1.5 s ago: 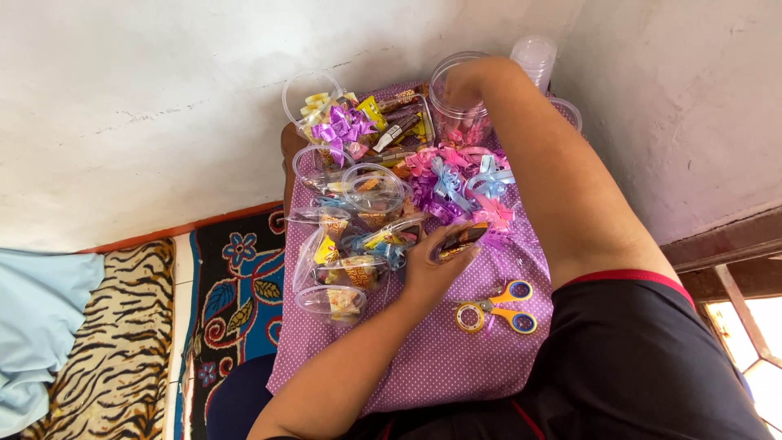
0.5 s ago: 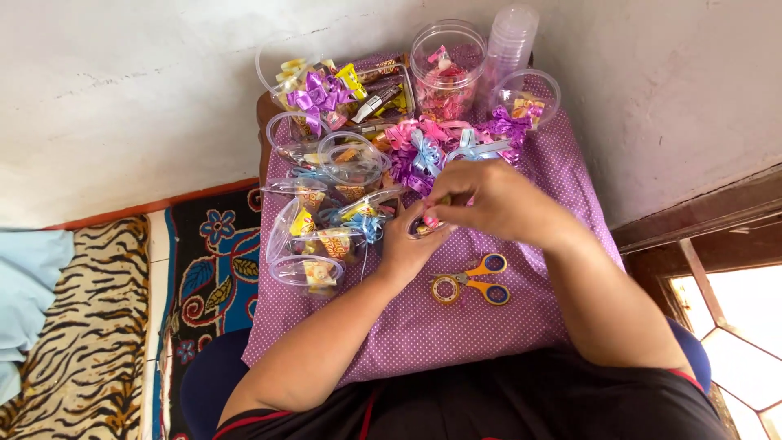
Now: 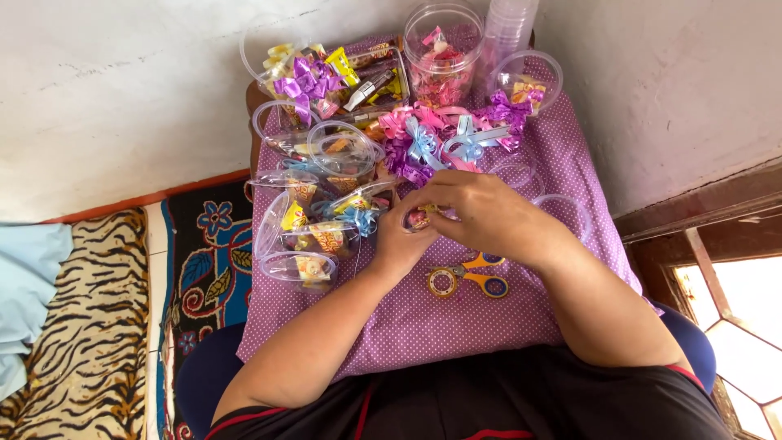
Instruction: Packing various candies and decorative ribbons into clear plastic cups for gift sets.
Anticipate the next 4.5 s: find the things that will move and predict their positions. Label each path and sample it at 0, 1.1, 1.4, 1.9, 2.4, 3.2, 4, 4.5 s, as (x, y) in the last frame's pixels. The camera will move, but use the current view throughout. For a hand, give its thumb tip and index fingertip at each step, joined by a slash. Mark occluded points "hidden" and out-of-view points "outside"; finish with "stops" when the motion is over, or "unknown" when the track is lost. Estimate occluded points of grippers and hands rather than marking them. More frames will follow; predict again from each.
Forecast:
clear plastic cup with wrapped candies: (423, 219) (428, 210) (428, 211) (434, 218) (431, 218) (430, 218) (444, 212) (439, 217)
right hand: (423, 215)/(414, 207) (461, 222)/(452, 197) (459, 221)/(447, 192) (456, 227)/(450, 209) (451, 224)/(452, 206) (447, 214)/(446, 205) (454, 222)/(452, 193) (455, 218)/(455, 206)

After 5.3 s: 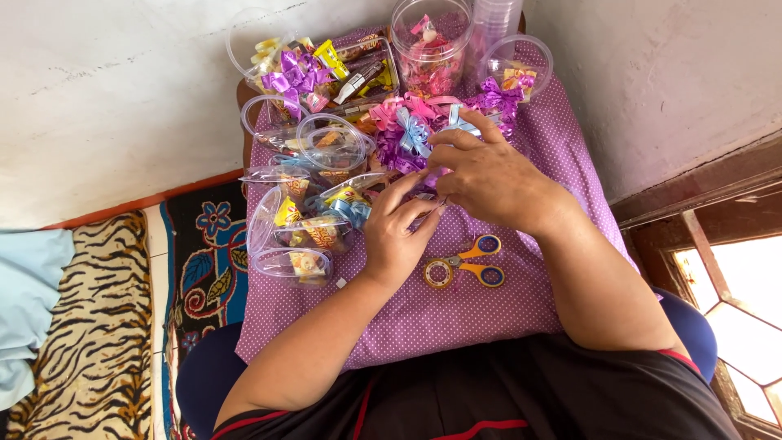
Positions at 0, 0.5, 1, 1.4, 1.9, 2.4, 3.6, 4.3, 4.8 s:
clear plastic cup with wrapped candies: (426, 208) (428, 206) (428, 206) (425, 203) (426, 205) (432, 198) (428, 199) (438, 213) (451, 218)
left hand: (440, 206)/(436, 206) (453, 215)/(397, 158) (455, 212)/(445, 191) (448, 209)/(438, 193) (451, 209)/(442, 192) (450, 213)/(435, 175) (452, 214)/(402, 157) (470, 220)/(443, 168) (474, 243)/(454, 174)
right hand: (448, 201)/(446, 197) (459, 202)/(456, 198) (453, 203)/(450, 191) (444, 193)/(441, 170) (447, 191)/(449, 180) (440, 171)/(437, 163) (425, 230)/(410, 192) (437, 225)/(438, 201) (452, 222)/(455, 207)

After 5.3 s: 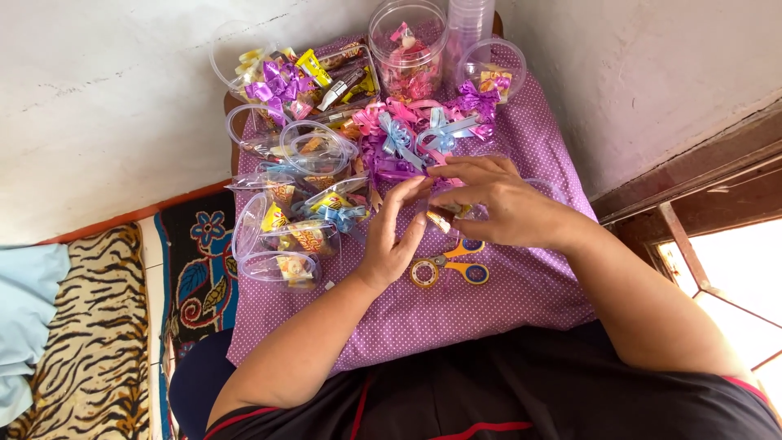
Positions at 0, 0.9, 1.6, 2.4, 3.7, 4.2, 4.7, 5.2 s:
clear plastic cup with wrapped candies: (445, 215) (434, 214) (439, 212) (439, 213) (450, 221) (445, 213) (449, 214) (432, 206)
left hand: (422, 216)/(420, 178) (425, 223)/(422, 184) (441, 227)/(425, 179) (442, 225)/(423, 176) (459, 240)/(452, 192) (453, 234)/(445, 183) (440, 229)/(441, 197) (426, 214)/(428, 202)
right hand: (453, 226)/(429, 206) (431, 214)/(430, 206) (438, 211)/(434, 204) (445, 214)/(434, 213) (454, 230)/(457, 213) (454, 219)/(444, 208) (447, 215)/(440, 207) (430, 216)/(427, 201)

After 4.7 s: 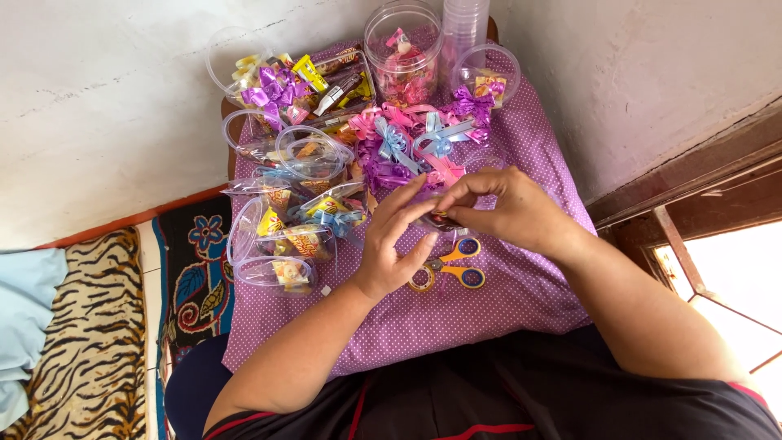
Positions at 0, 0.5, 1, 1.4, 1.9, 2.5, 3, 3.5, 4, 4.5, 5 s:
clear plastic cup with wrapped candies: (444, 218) (427, 209) (416, 215) (415, 213) (420, 208) (418, 210) (426, 207) (428, 207) (428, 215) (427, 213) (427, 208)
left hand: (435, 232)/(436, 201) (421, 217)/(423, 205) (414, 216)/(415, 208) (411, 213)/(413, 207) (418, 219)/(419, 199) (410, 211)/(414, 205) (441, 231)/(421, 186) (446, 238)/(416, 170) (440, 232)/(431, 193) (429, 227)/(426, 195) (433, 227)/(428, 191)
right hand: (442, 219)/(434, 211) (425, 219)/(421, 204) (421, 215)/(418, 218) (418, 215)/(416, 204) (425, 201)/(426, 198) (419, 210)/(418, 197) (440, 206)/(440, 205) (437, 221)/(441, 222) (414, 241)/(421, 225) (412, 234)/(418, 222) (448, 194)/(440, 186)

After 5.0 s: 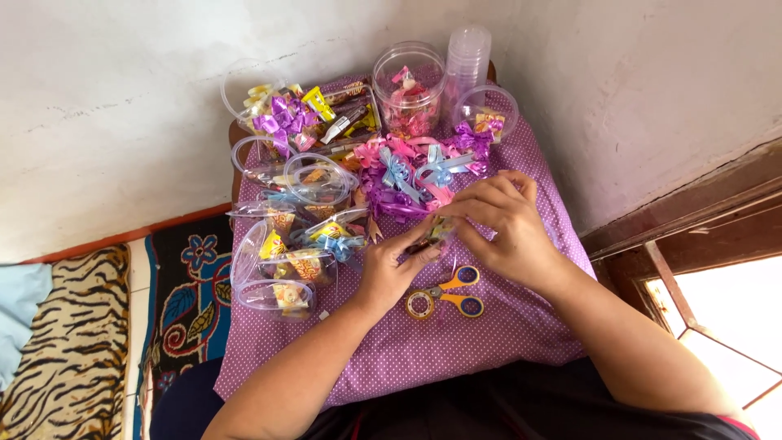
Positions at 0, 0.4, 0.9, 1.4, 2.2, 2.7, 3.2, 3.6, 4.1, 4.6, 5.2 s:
clear plastic cup with wrapped candies: (430, 236) (430, 235) (428, 238) (423, 239) (432, 242) (430, 243) (438, 249) (435, 247) (439, 247) (452, 249) (444, 258)
left hand: (435, 255)/(431, 220) (434, 256)/(429, 219) (435, 255)/(430, 219) (439, 255)/(426, 206) (447, 266)/(430, 208) (443, 259)/(430, 211) (441, 264)/(431, 213) (446, 265)/(435, 212) (435, 258)/(435, 220) (449, 269)/(444, 221) (454, 269)/(455, 241)
right hand: (451, 224)/(444, 216) (452, 218)/(450, 213) (444, 226)/(452, 227) (442, 238)/(446, 231) (437, 266)/(439, 235) (432, 259)/(431, 235) (432, 252)/(431, 238) (444, 233)/(446, 238) (447, 249)/(451, 250) (452, 257)/(447, 223) (453, 261)/(456, 246)

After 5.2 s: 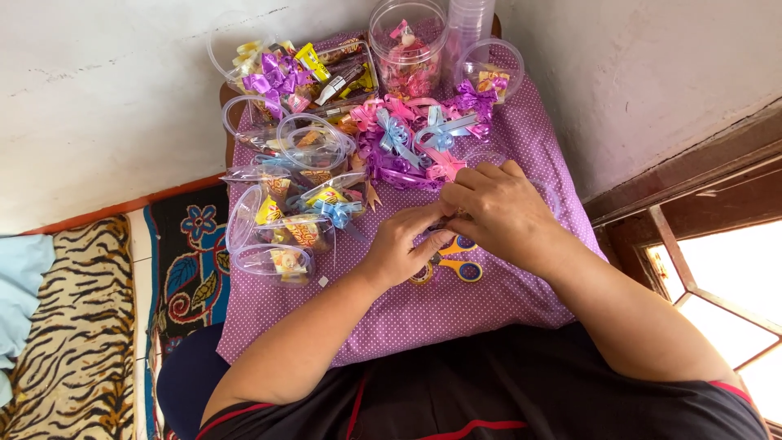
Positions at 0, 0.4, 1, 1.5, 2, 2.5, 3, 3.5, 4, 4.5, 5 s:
clear plastic cup with wrapped candies: (442, 224) (448, 224) (423, 213) (423, 212) (420, 205) (424, 205) (424, 202) (432, 199) (432, 190) (422, 204) (425, 208)
left hand: (453, 234)/(454, 206) (435, 222)/(450, 209) (421, 205)/(425, 186) (423, 206)/(423, 192) (435, 213)/(416, 176) (438, 221)/(418, 172) (427, 213)/(415, 179) (429, 216)/(421, 186) (446, 231)/(433, 181) (438, 225)/(399, 158) (445, 234)/(407, 162)
right hand: (451, 226)/(455, 210) (456, 218)/(453, 210) (430, 211)/(435, 197) (427, 207)/(430, 196) (428, 208)/(428, 170) (436, 190)/(433, 176) (441, 192)/(441, 177) (443, 182)/(442, 161) (431, 209)/(433, 165) (428, 216)/(410, 181) (442, 197)/(439, 186)

